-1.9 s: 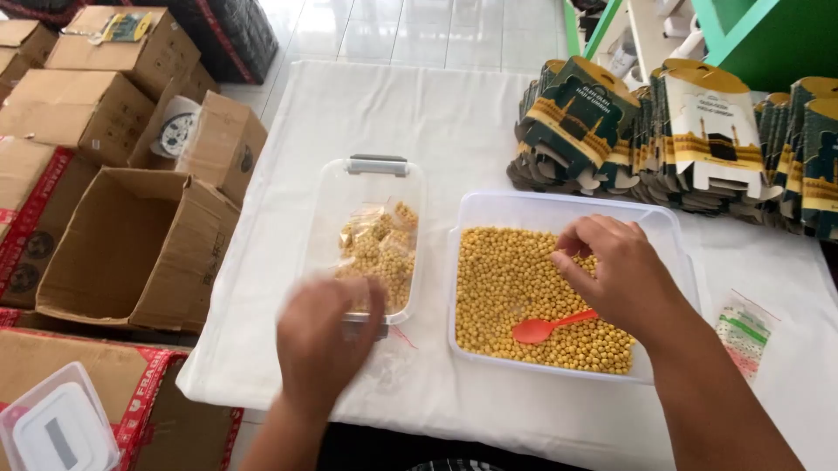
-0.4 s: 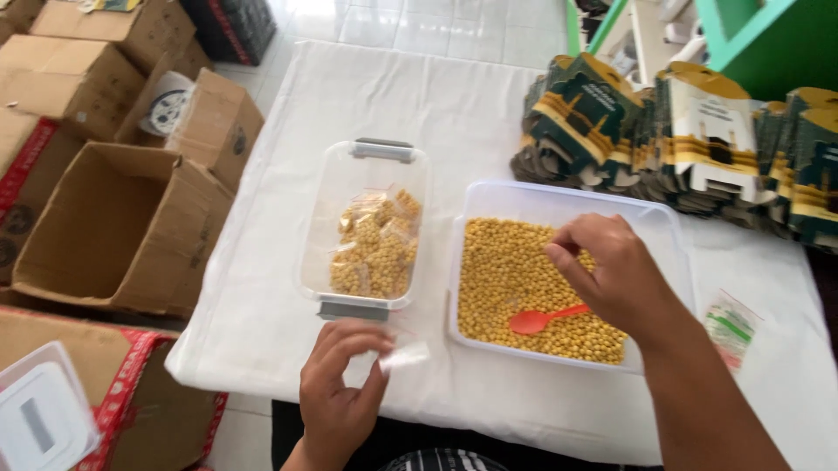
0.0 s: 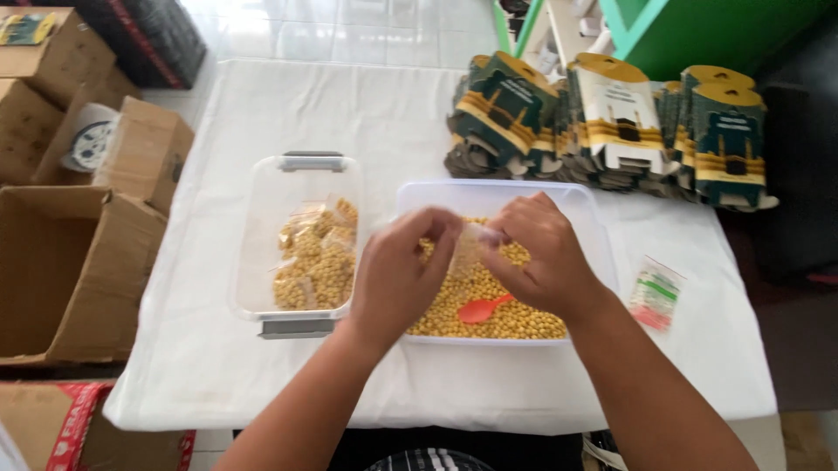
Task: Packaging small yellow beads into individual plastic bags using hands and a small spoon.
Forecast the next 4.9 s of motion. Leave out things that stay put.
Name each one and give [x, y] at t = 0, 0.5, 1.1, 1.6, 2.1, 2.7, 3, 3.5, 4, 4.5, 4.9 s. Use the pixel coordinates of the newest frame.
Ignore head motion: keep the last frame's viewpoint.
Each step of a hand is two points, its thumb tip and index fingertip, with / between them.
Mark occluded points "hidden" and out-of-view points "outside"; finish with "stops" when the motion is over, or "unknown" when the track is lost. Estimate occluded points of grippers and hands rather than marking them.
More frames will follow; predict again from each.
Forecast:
small clear zip bag: [469, 246] [484, 219] [485, 221] [487, 222] [482, 221] [485, 220] [487, 227] [486, 224] [486, 226] [486, 227] [480, 224]
left hand: [453, 231]/[457, 225] [474, 216]/[468, 184] [481, 224]/[477, 223] [484, 225]/[485, 224] [479, 222]/[480, 222] [478, 218]/[479, 223] [482, 224]/[481, 226] [489, 225]/[486, 224] [485, 234]/[478, 236] [481, 231]/[480, 237] [476, 239]/[464, 251]
right hand: [472, 251]/[491, 250] [500, 208]/[498, 233] [478, 233]/[481, 241] [477, 227]/[485, 232] [482, 229]/[488, 237] [491, 220]/[494, 235] [488, 220]/[491, 234] [486, 224]/[483, 227] [489, 222]/[492, 235] [486, 224]/[498, 238] [482, 231]/[495, 246]

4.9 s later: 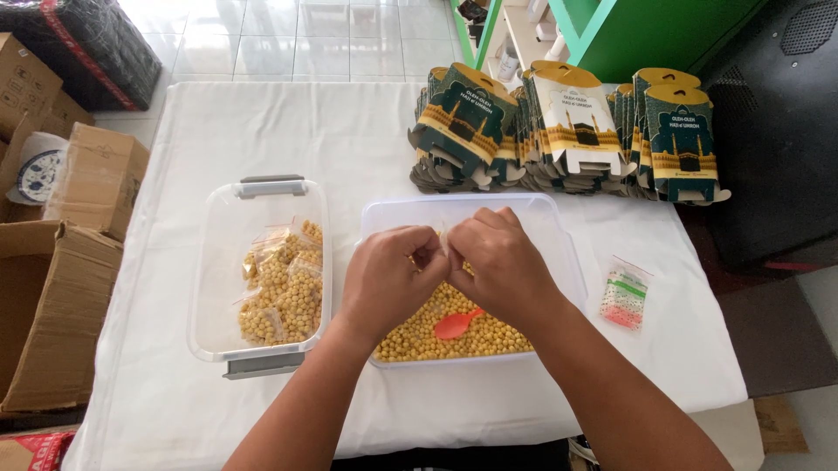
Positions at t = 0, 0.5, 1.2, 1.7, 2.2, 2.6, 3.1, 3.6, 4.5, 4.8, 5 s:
red plastic spoon: [463, 319] [463, 319] [463, 319] [463, 319] [453, 300] [468, 312] [507, 252] [488, 249] [465, 291] [475, 304] [492, 279]
small clear zip bag: [444, 241] [455, 239] [452, 250] [444, 248] [437, 247] [434, 248] [439, 258] [448, 264] [448, 247] [441, 249] [441, 261]
left hand: [441, 256]/[431, 269] [453, 263]/[468, 209] [460, 257]/[455, 228] [447, 260]/[451, 231] [444, 259]/[444, 228] [445, 259]/[443, 232] [453, 271]/[448, 241] [456, 280]/[450, 245] [451, 255]/[453, 229] [446, 255]/[446, 231] [447, 270]/[444, 247]
right hand: [447, 248]/[461, 262] [462, 249]/[475, 256] [459, 243]/[469, 250] [478, 294]/[478, 294] [473, 296]/[472, 299] [487, 303]/[475, 309] [523, 242]/[514, 251] [503, 236]/[512, 248] [476, 274]/[478, 284] [493, 296]/[490, 300] [507, 274]/[502, 277]

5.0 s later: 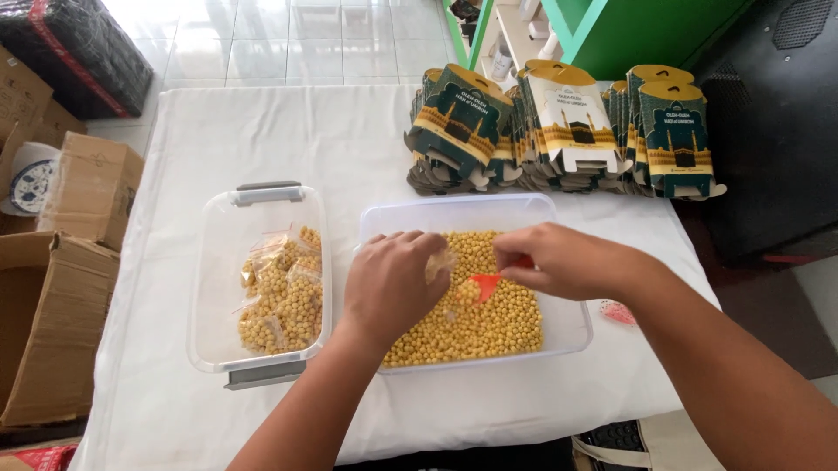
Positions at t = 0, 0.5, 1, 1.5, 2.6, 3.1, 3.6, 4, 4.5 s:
red plastic spoon: [491, 280] [482, 258] [498, 235] [431, 283] [494, 236] [492, 216] [451, 305] stops
small clear zip bag: [440, 263] [451, 267] [442, 262] [449, 249] [445, 254] [437, 252] [447, 243] [445, 230] [446, 238]
left hand: [445, 272]/[442, 249] [449, 281]/[444, 259] [447, 270]/[445, 244] [458, 240]/[449, 215] [449, 261]/[451, 232] [448, 259]/[445, 229] [450, 247]/[434, 226] [453, 234]/[438, 214] [437, 224]/[437, 222]
right hand: [506, 275]/[501, 277] [497, 250]/[510, 258] [525, 226]/[538, 246] [451, 272]/[454, 275] [510, 225]/[514, 233] [516, 205]/[528, 221] [453, 282]/[461, 258] [461, 222]/[464, 230] [463, 219]/[463, 222]

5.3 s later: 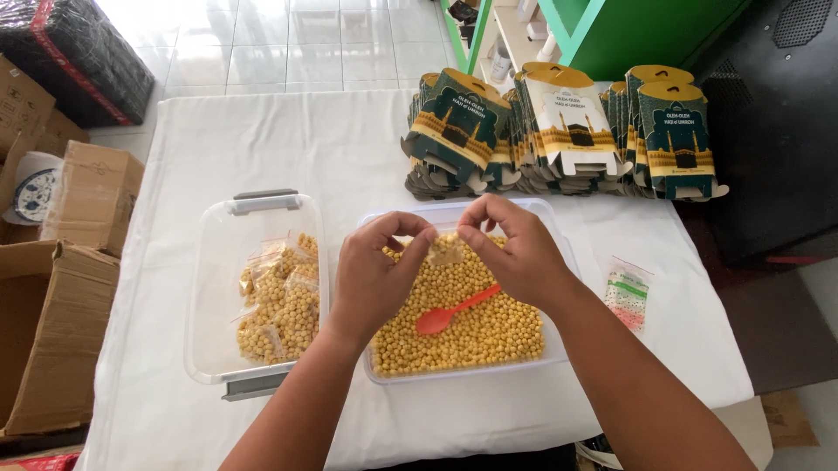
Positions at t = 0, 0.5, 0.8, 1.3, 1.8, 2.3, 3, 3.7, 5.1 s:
small clear zip bag: [446, 249] [446, 255] [448, 262] [420, 249] [295, 259] [280, 277] [280, 277] hidden hidden
small clear zip bag: hidden hidden hidden hidden hidden hidden [311, 402] [318, 332] [353, 311]
left hand: [433, 231]/[430, 235] [438, 239]/[436, 241] [440, 249]/[444, 252] [402, 228]/[407, 226] [277, 267]/[276, 254] [325, 409]/[320, 423] [281, 406]/[278, 410] [310, 336]/[303, 355] [345, 311]/[361, 305]
right hand: [461, 228]/[462, 235] [452, 239]/[459, 244] [447, 244]/[455, 253] [450, 232]/[460, 231] [449, 241]/[462, 238] [454, 250]/[464, 252] [454, 262]/[465, 262] [440, 342]/[453, 314] [389, 336]/[389, 303]

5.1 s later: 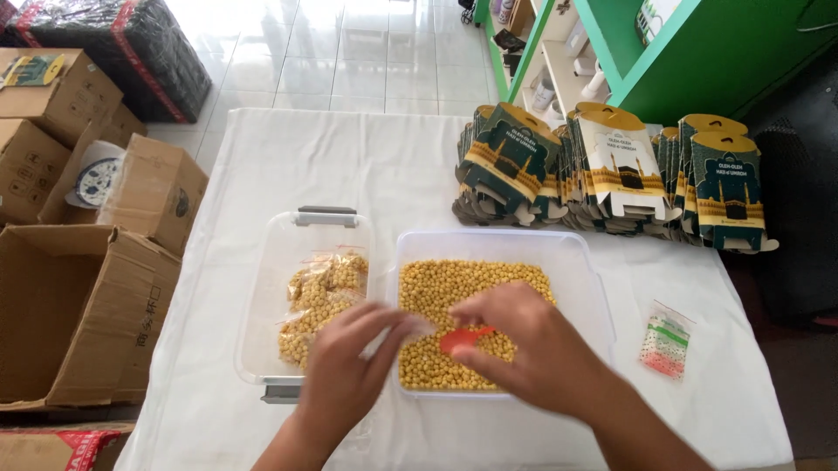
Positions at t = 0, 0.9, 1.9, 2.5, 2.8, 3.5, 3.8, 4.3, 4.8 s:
red plastic spoon: [467, 338] [467, 338] [467, 338] [467, 338] [467, 338] [474, 303] [476, 312] [492, 295] [541, 271]
small clear zip bag: [416, 326] [459, 277] [478, 298] [476, 308] [473, 292] [469, 273] [466, 271] [462, 278] [472, 286]
left hand: [413, 325]/[425, 321] [460, 284]/[461, 285] [476, 322]/[486, 274] [489, 313]/[487, 287] [484, 308]/[483, 271] [487, 276]/[472, 246] [486, 279]/[473, 242] [484, 283]/[467, 252] [488, 295]/[477, 264]
right hand: [451, 353]/[450, 322] [452, 288]/[462, 294] [483, 295]/[484, 305] [473, 300]/[489, 309] [506, 297]/[497, 296] [488, 307]/[486, 311] [490, 307]/[503, 317] [507, 293]/[510, 307] [560, 268]/[558, 276]

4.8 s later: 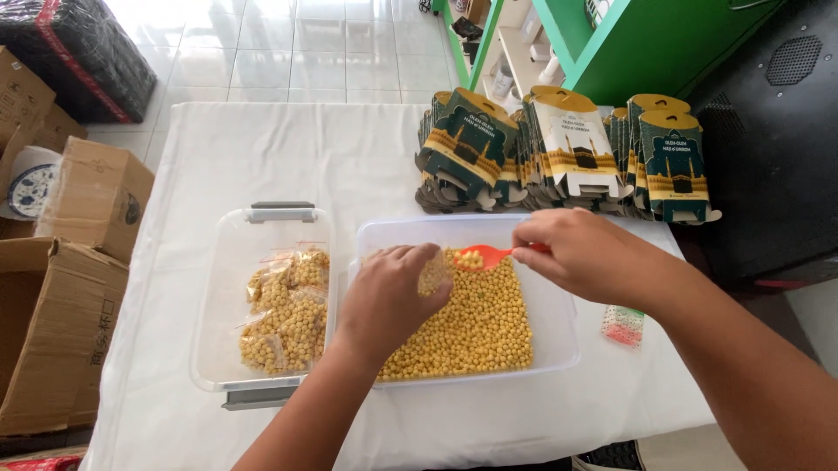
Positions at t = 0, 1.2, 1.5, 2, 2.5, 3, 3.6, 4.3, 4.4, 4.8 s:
red plastic spoon: [498, 254] [433, 322] [446, 319] [454, 335] [504, 269] [474, 264] [440, 316] [474, 317] [490, 297] [474, 275]
left hand: [449, 281]/[437, 251] [445, 270]/[431, 244] [448, 282]/[434, 250] [447, 284]/[435, 248] [448, 287]/[435, 255] [450, 296]/[441, 263] [452, 277]/[444, 252] [447, 289]/[440, 266] [447, 293]/[438, 269] [446, 298]/[439, 273]
right hand: [516, 249]/[516, 258] [458, 318]/[456, 319] [470, 311]/[466, 316] [476, 330]/[478, 336] [522, 264]/[519, 275] [498, 250]/[516, 263] [459, 298]/[462, 311] [489, 308]/[484, 318] [504, 286]/[499, 298] [481, 264]/[502, 273]

